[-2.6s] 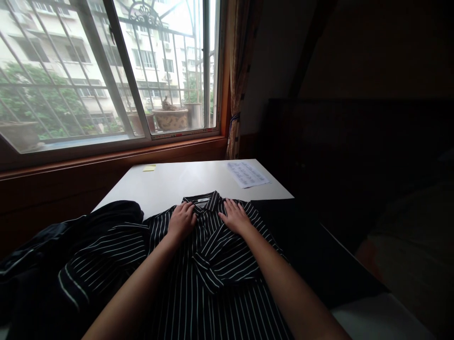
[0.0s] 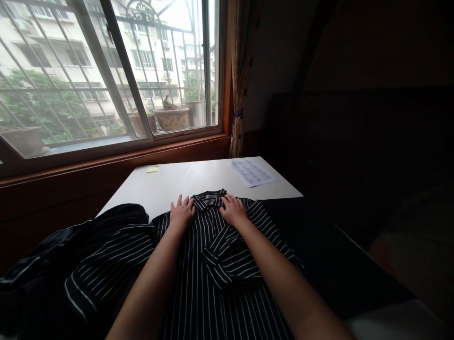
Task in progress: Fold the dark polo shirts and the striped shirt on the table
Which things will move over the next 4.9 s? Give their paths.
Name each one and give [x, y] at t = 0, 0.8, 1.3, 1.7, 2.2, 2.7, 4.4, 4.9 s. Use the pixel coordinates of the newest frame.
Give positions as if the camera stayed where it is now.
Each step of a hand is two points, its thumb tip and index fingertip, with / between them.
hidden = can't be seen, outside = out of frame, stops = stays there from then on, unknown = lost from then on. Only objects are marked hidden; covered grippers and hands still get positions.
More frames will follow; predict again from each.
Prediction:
black shirt with white stripes: [204, 269] [204, 274] [211, 284] [212, 285] [214, 291] [214, 292] [212, 288] [214, 296]
left hand: [194, 207]/[194, 199] [174, 212]/[171, 204] [193, 224]/[193, 213] [191, 225]/[188, 212] [200, 247]/[205, 235] [225, 297]/[237, 269] [88, 287]/[73, 283] [100, 231]/[98, 214]
right hand: [222, 207]/[222, 198] [237, 202]/[238, 194] [267, 216]/[266, 206] [259, 217]/[260, 206] [219, 255]/[217, 238] [251, 234]/[252, 220] [246, 225]/[243, 216] [246, 225]/[243, 217]

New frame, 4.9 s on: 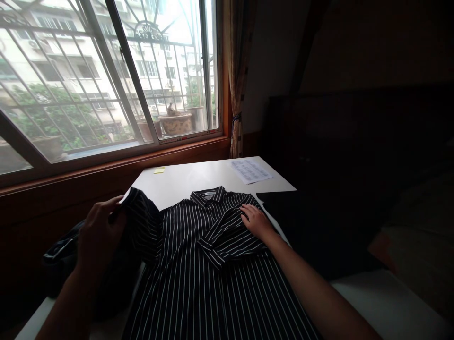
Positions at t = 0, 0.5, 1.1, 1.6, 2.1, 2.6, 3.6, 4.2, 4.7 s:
left hand: [125, 211]/[123, 199] [203, 266]/[213, 251] [152, 268]/[158, 252] [148, 269]/[159, 258] [151, 275]/[164, 261] [159, 282]/[170, 263] [183, 226]/[181, 215] [183, 216]/[185, 208] [192, 208]/[191, 201]
right hand: [243, 215]/[240, 209] [243, 216]/[240, 209] [211, 238]/[211, 229] [225, 243]/[218, 234] [175, 237]/[169, 232] [169, 224]/[171, 213] [187, 268]/[185, 241] [225, 207]/[224, 201] [225, 202]/[225, 195]

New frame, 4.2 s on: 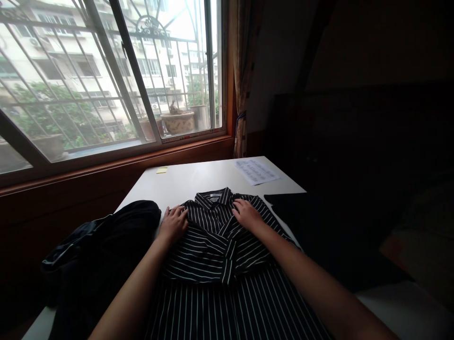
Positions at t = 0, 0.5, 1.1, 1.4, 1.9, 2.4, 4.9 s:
black shirt with white stripes: [224, 270] [224, 264] [221, 256] [220, 252] [221, 251] [223, 255] [233, 263]
left hand: [188, 219]/[190, 210] [198, 210]/[196, 202] [196, 204]/[195, 197] [196, 201]/[194, 194] [193, 199]/[193, 193] [179, 214]/[178, 206] unknown
right hand: [232, 210]/[232, 203] [232, 205]/[232, 197] [229, 198]/[231, 192] [228, 196]/[230, 190] [230, 192]/[231, 187] [256, 211]/[252, 205] [356, 295]/[349, 297]

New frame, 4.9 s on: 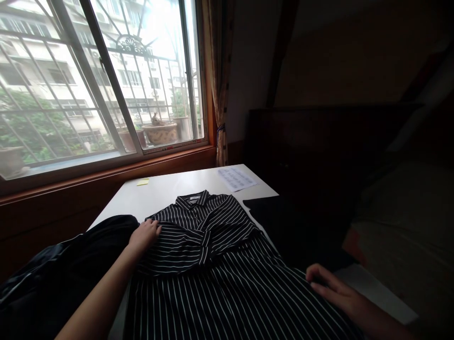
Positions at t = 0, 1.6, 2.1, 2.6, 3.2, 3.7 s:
black shirt with white stripes: [213, 270] [234, 275] [239, 272] [236, 270] [228, 254] [228, 256]
right hand: [311, 282]/[309, 286] [273, 212]/[266, 207] [298, 228]/[293, 221] unknown

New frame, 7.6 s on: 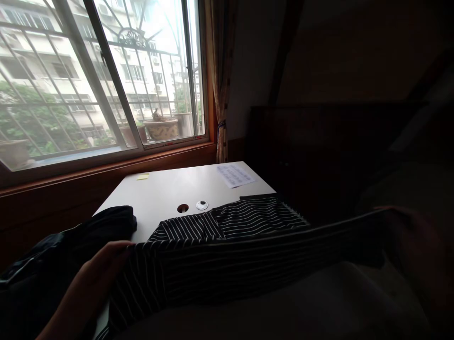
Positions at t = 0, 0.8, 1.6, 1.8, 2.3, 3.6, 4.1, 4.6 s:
black shirt with white stripes: [238, 257] [218, 243] [217, 241] [219, 241] [218, 242] [215, 240] [212, 259] [212, 256]
left hand: [125, 257]/[130, 248] [162, 218]/[160, 219] [194, 237]/[194, 223] [177, 236]/[176, 223] [167, 239]/[169, 227] unknown

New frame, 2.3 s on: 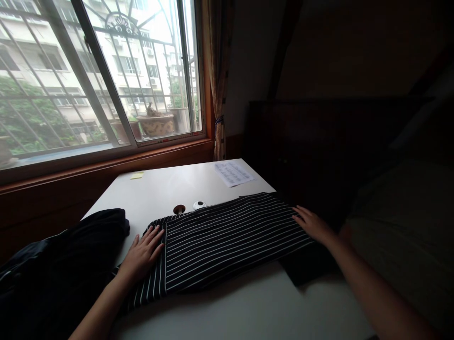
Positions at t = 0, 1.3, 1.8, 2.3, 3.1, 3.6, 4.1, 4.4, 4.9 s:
black shirt with white stripes: [216, 246] [213, 246] [210, 266] [210, 262] [212, 264] [212, 263] [211, 264] [211, 265] [222, 276]
right hand: [294, 216]/[291, 209] [362, 190]/[347, 186] [273, 195]/[266, 194] [296, 218]/[300, 220] [314, 240]/[318, 241] [324, 245]/[321, 236] [301, 245]/[303, 233] [306, 242]/[304, 233] [314, 238]/[315, 231]

